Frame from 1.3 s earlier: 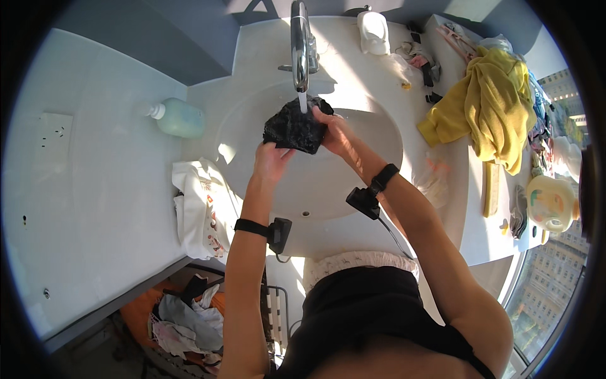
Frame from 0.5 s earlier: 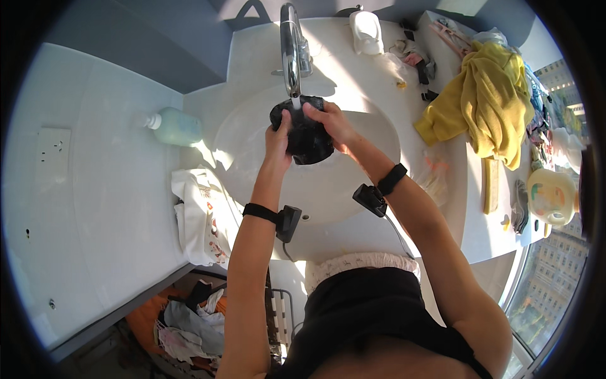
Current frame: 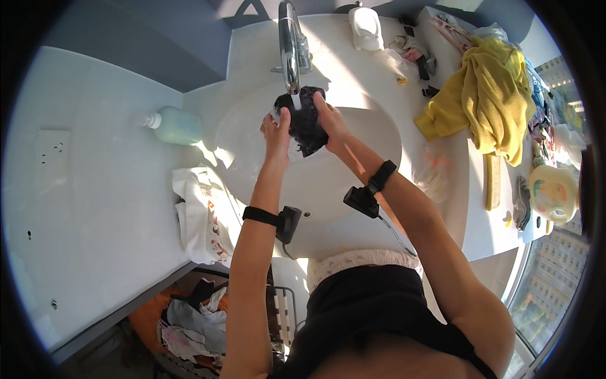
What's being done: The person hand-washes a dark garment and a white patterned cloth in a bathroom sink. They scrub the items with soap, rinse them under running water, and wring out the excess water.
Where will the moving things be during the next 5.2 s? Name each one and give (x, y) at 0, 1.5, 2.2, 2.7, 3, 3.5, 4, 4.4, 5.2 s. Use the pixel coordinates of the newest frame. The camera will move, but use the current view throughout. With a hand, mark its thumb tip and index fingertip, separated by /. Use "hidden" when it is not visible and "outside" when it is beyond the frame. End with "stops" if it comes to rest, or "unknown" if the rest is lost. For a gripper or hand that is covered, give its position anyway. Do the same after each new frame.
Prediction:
black garment: (305, 121) (293, 105) (299, 111) (300, 118) (295, 124) (298, 125) (301, 130) (303, 136) (302, 123)
left hand: (281, 106)/(282, 110) (304, 93)/(296, 95) (277, 95)/(292, 91) (289, 108)/(289, 109) (274, 110)/(271, 105) (277, 119)/(274, 114) (290, 101)/(280, 95) (293, 105)/(295, 114) (288, 117)/(284, 108)
right hand: (316, 94)/(303, 105) (306, 89)/(301, 97) (303, 101)/(312, 94) (301, 132)/(306, 102) (301, 111)/(298, 116) (321, 107)/(312, 105) (298, 102)/(300, 98) (299, 100)/(302, 104) (306, 104)/(301, 100)

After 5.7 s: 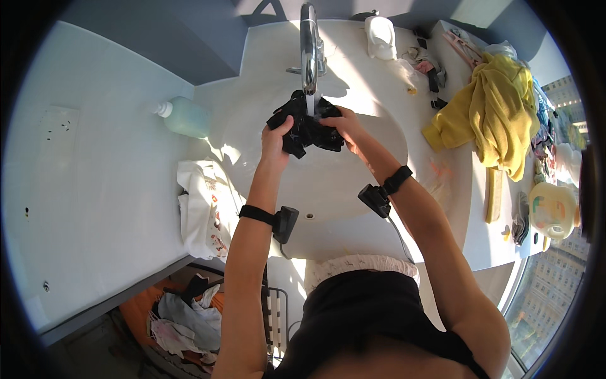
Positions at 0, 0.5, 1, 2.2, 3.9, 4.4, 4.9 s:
black garment: (306, 126) (320, 117) (325, 124) (309, 121) (318, 127) (303, 114) (308, 132)
left hand: (290, 116)/(288, 109) (311, 113)/(305, 108) (326, 121)/(314, 106) (273, 97)/(298, 91) (301, 113)/(292, 113) (286, 109)/(299, 102) (302, 108)/(313, 106)
right hand: (320, 120)/(321, 113) (334, 101)/(328, 101) (335, 88)/(316, 97) (326, 114)/(317, 121) (323, 99)/(312, 111) (306, 116)/(311, 99) (301, 102)/(311, 101)

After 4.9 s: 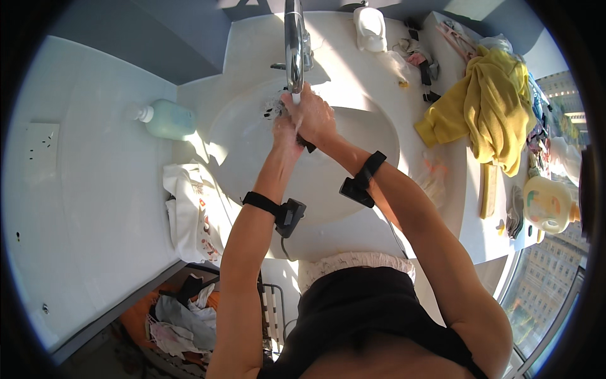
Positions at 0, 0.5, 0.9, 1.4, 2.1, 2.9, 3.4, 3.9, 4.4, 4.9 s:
black garment: (297, 128) (291, 111) (273, 107) (298, 107) (300, 110) (302, 122) (300, 121) (303, 116) (291, 126) (301, 128)
left hand: (290, 102)/(301, 101) (272, 101)/(278, 92) (274, 110)/(294, 105) (278, 99)/(286, 90) (281, 109)/(297, 104) (288, 107)/(303, 109) (264, 92)/(274, 95) (286, 124)/(285, 114) (273, 130)/(275, 117) (283, 110)/(276, 101)
right hand: (289, 97)/(299, 95) (296, 105)/(297, 85) (273, 126)/(275, 108) (305, 95)/(304, 84) (310, 89)/(309, 89) (303, 87)/(304, 93) (305, 105)/(306, 109) (321, 99)/(306, 104) (318, 110)/(296, 117) (301, 111)/(297, 113)

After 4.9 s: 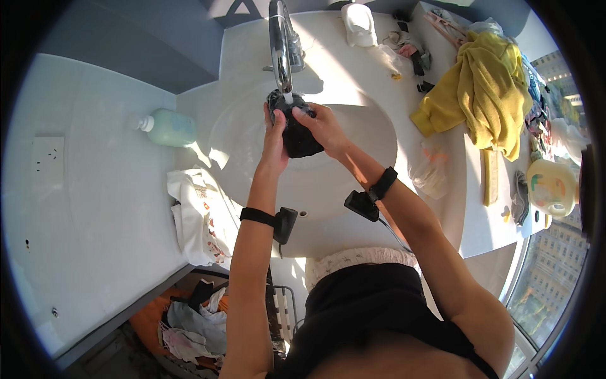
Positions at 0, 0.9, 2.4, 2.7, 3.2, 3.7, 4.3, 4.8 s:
black garment: (296, 128) (296, 123) (311, 143) (301, 136) (300, 122) (297, 120) (322, 111) (322, 119)
chrome faucet handle: (267, 68) (267, 68) (269, 69) (278, 61) stops
left hand: (277, 111)/(271, 104) (300, 107)/(284, 96) (297, 110)/(299, 118) (285, 108)/(286, 115) (310, 107)/(309, 109) (296, 107)/(312, 106) (296, 107)/(303, 101) (287, 117)/(308, 108)
right hand: (295, 111)/(292, 114) (319, 96)/(287, 113) (282, 68)/(291, 64) (283, 59)/(295, 63) (327, 99)/(313, 110) (306, 123)/(316, 114) (355, 103)/(356, 110) (357, 109)/(362, 112)

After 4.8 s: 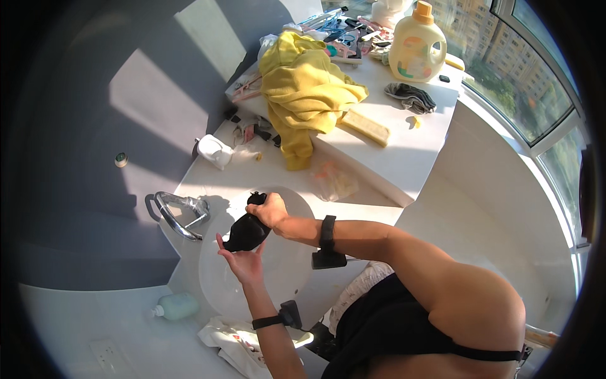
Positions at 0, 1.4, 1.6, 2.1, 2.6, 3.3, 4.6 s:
black garment: (247, 230) (270, 208) (290, 194) (395, 67) (405, 78) stops
white shirt with cartoon print: (241, 345) (241, 345) (241, 345) (241, 345) (249, 354) (216, 358) (258, 252)
left hand: (218, 251)/(230, 234) (259, 248)/(256, 248) (262, 259)/(258, 257) (291, 251)/(285, 254) (236, 323)/(218, 331) (182, 371)/(178, 362) (231, 277)/(218, 272)
right hand: (251, 207)/(259, 203) (267, 186)/(276, 185) (289, 169)/(297, 173) (411, 54)/(407, 52) (423, 66)/(427, 54) (267, 293)/(253, 264) (248, 204)/(243, 186)

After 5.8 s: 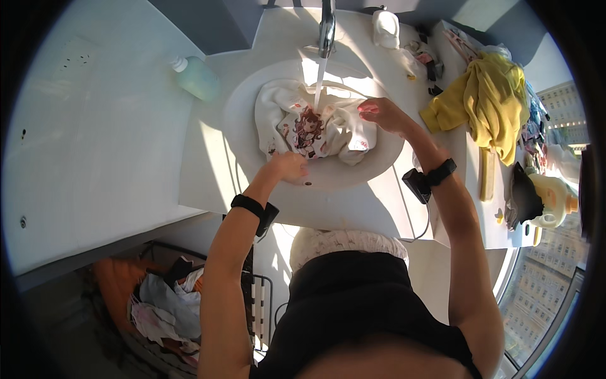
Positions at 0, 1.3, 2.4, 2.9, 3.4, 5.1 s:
left hand: (305, 173)/(303, 168) (290, 182)/(284, 170) (272, 202)/(272, 184) stops
right hand: (359, 113)/(359, 108) (366, 137)/(361, 131) (380, 201)/(379, 194) (377, 196)/(376, 189) (384, 201)/(383, 195) (385, 209)/(382, 203)

